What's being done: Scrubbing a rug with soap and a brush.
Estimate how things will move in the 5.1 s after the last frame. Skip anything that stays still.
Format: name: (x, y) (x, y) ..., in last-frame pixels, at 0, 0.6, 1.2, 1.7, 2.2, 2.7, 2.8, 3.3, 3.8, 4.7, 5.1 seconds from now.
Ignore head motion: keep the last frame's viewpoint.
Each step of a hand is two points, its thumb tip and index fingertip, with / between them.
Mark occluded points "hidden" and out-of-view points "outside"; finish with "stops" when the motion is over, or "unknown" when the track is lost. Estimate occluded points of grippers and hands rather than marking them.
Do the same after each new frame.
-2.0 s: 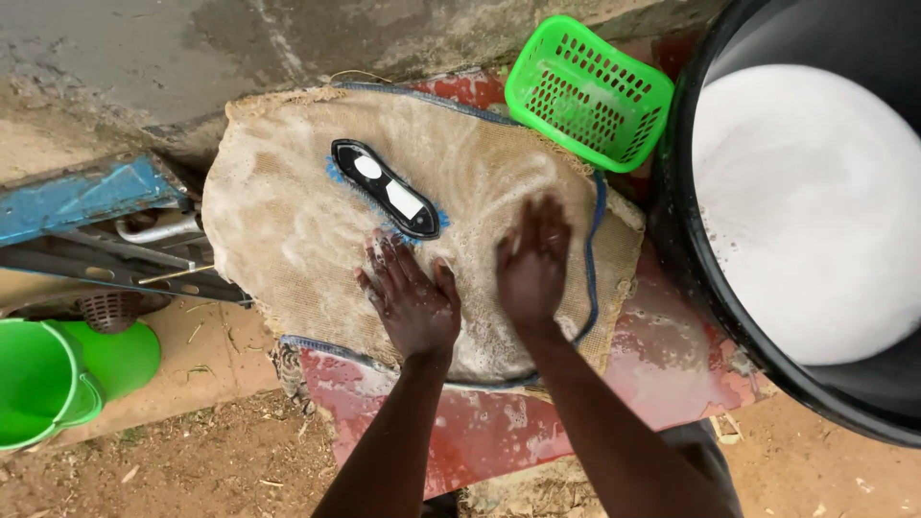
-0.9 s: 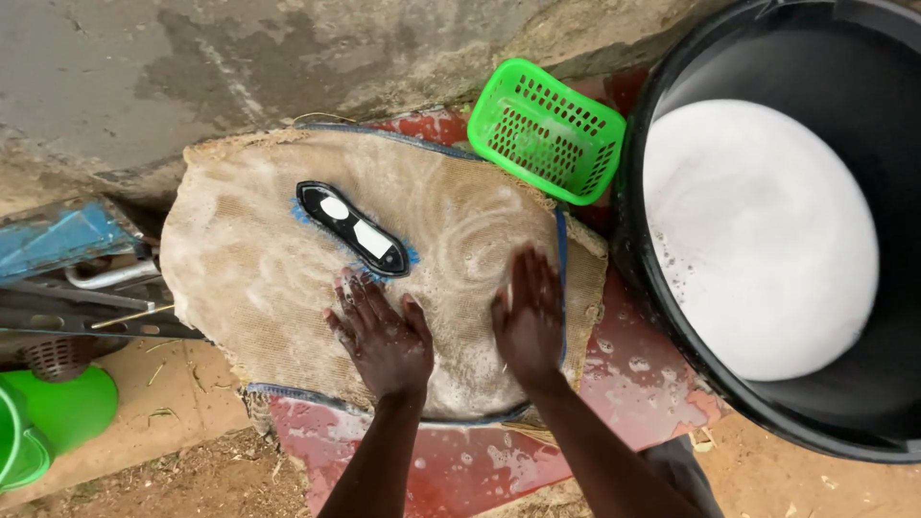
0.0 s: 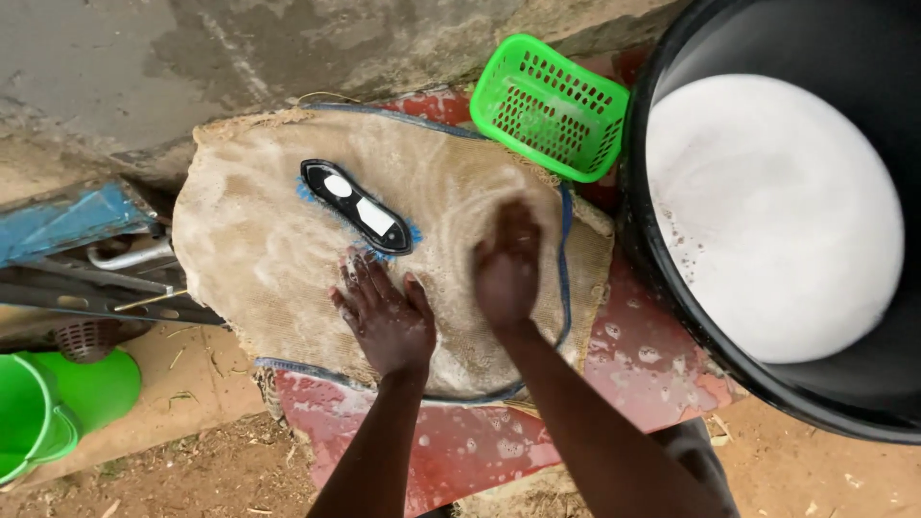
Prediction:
cream bar of soap: hidden hidden hidden hidden hidden (493, 304) (491, 309) (538, 221) (526, 115) stops
black scrub brush with blue bristles: (355, 206) (355, 206) (355, 206) (355, 206) (355, 206) (355, 206) (355, 206) (355, 206) (355, 206) (411, 227) (452, 268)
left hand: (409, 277)/(367, 255) (406, 276)/(366, 254) (399, 281)/(375, 259) (399, 286)/(375, 256) (408, 267)/(380, 242) (402, 271)/(375, 250) (403, 272)/(375, 251) (402, 272)/(374, 252) (404, 273)/(372, 249) (420, 281)/(395, 241) (421, 274)/(399, 237)
right hand: (492, 235)/(516, 201) (440, 228)/(457, 188) (421, 245)/(425, 199) (422, 268)/(434, 224) (439, 264)/(452, 218) (482, 311)/(495, 268) (487, 319)/(492, 271) (559, 194)/(547, 192) (532, 141)/(518, 131) (421, 246)/(441, 193) (454, 283)/(448, 238)

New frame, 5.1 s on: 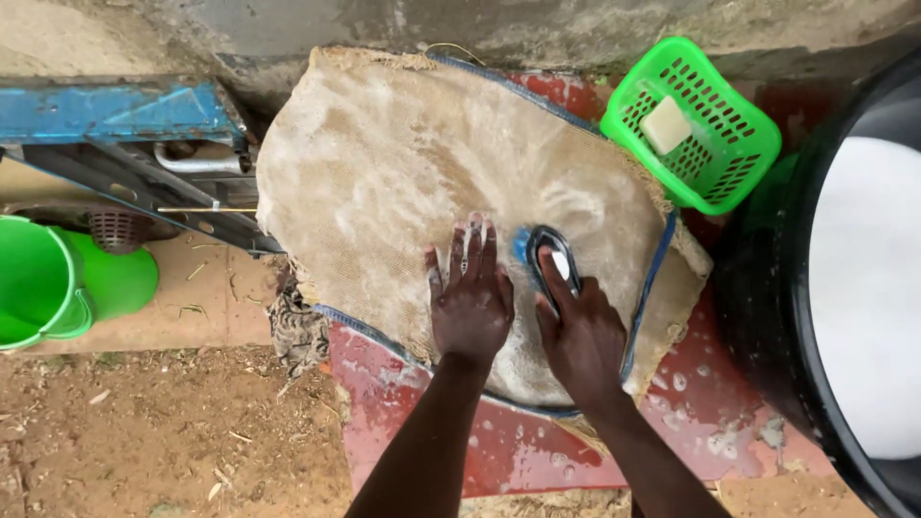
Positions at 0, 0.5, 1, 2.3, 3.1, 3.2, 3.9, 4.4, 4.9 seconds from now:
black scrub brush with blue bristles: (557, 276) (565, 221) (565, 137) (537, 166) (519, 180) (531, 249) (504, 278) (491, 276) (483, 294)
left hand: (500, 268)/(485, 223) (502, 264)/(484, 221) (513, 238)/(498, 196) (515, 252)/(496, 201) (500, 246)/(483, 196) (493, 242)/(476, 200) (435, 259)/(426, 213) (439, 264)/(427, 217) (439, 266)/(422, 221)
right hand: (535, 287)/(543, 239) (542, 230)/(554, 182) (539, 163)/(555, 111) (504, 197)/(522, 139) (497, 210)/(509, 155) (506, 259)/(516, 209) (494, 298)/(494, 248) (477, 295)/(477, 241) (470, 310)/(474, 259)

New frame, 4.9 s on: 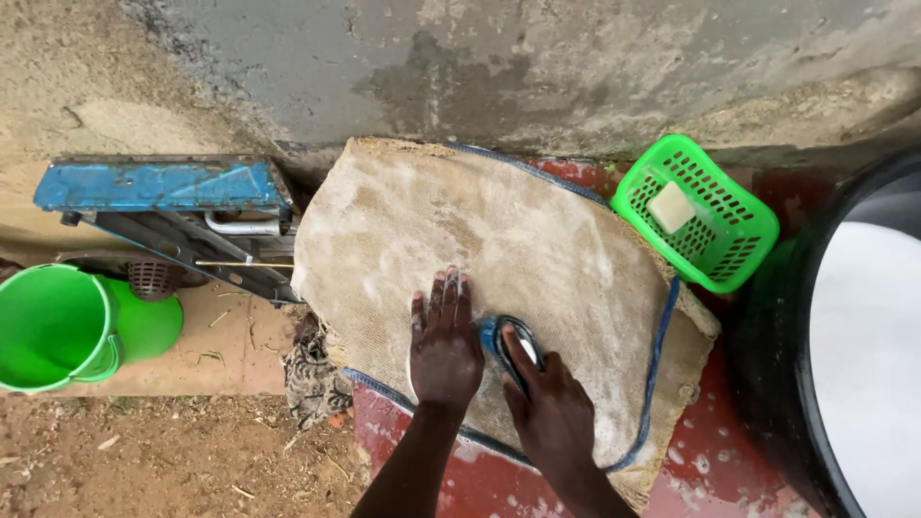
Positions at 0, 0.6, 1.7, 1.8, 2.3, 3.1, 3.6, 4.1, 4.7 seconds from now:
black scrub brush with blue bristles: (520, 355) (530, 311) (534, 255) (530, 247) (525, 278) (549, 308) (550, 301) (533, 323) (501, 302)
left hand: (472, 321)/(459, 278) (471, 320)/(460, 276) (476, 322)/(463, 275) (476, 321)/(463, 275) (477, 320)/(462, 275) stops
right hand: (500, 366)/(507, 318) (512, 327)/(526, 279) (515, 279)/(535, 230) (510, 278)/(529, 226) (506, 304)/(524, 250) (527, 328)/(542, 276) (528, 322)/(550, 271) (513, 348)/(524, 293) (487, 326)/(499, 274)

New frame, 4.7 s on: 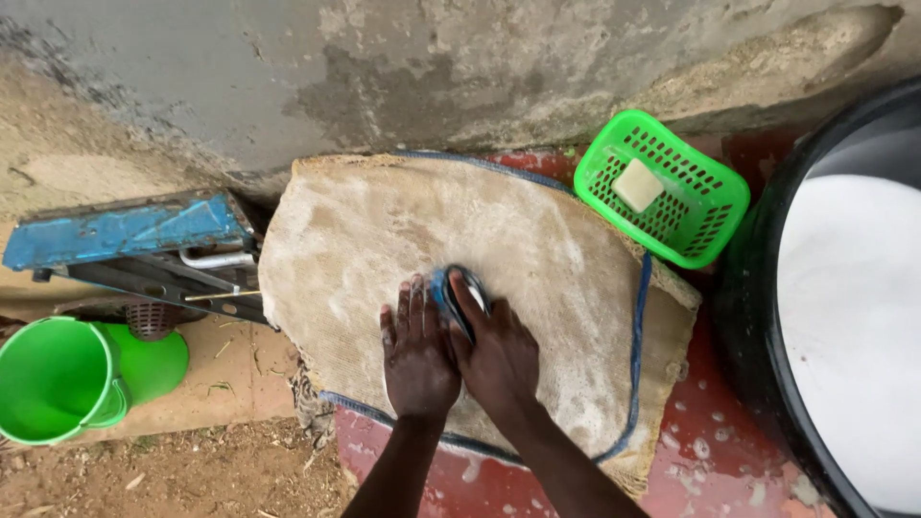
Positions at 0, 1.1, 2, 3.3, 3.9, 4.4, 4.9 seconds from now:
black scrub brush with blue bristles: (466, 305) (517, 274) (523, 251) (575, 294) (563, 326) (590, 291) (583, 255)
left hand: (452, 325)/(427, 285) (493, 302)/(463, 260) (510, 321)/(490, 277) (509, 317)/(485, 273) stops
right hand: (456, 331)/(460, 278) (502, 301)/(513, 241) (507, 275)/(516, 218) (556, 322)/(571, 260) (545, 352)/(561, 292) (571, 315)/(590, 256) (561, 284)/(576, 230)

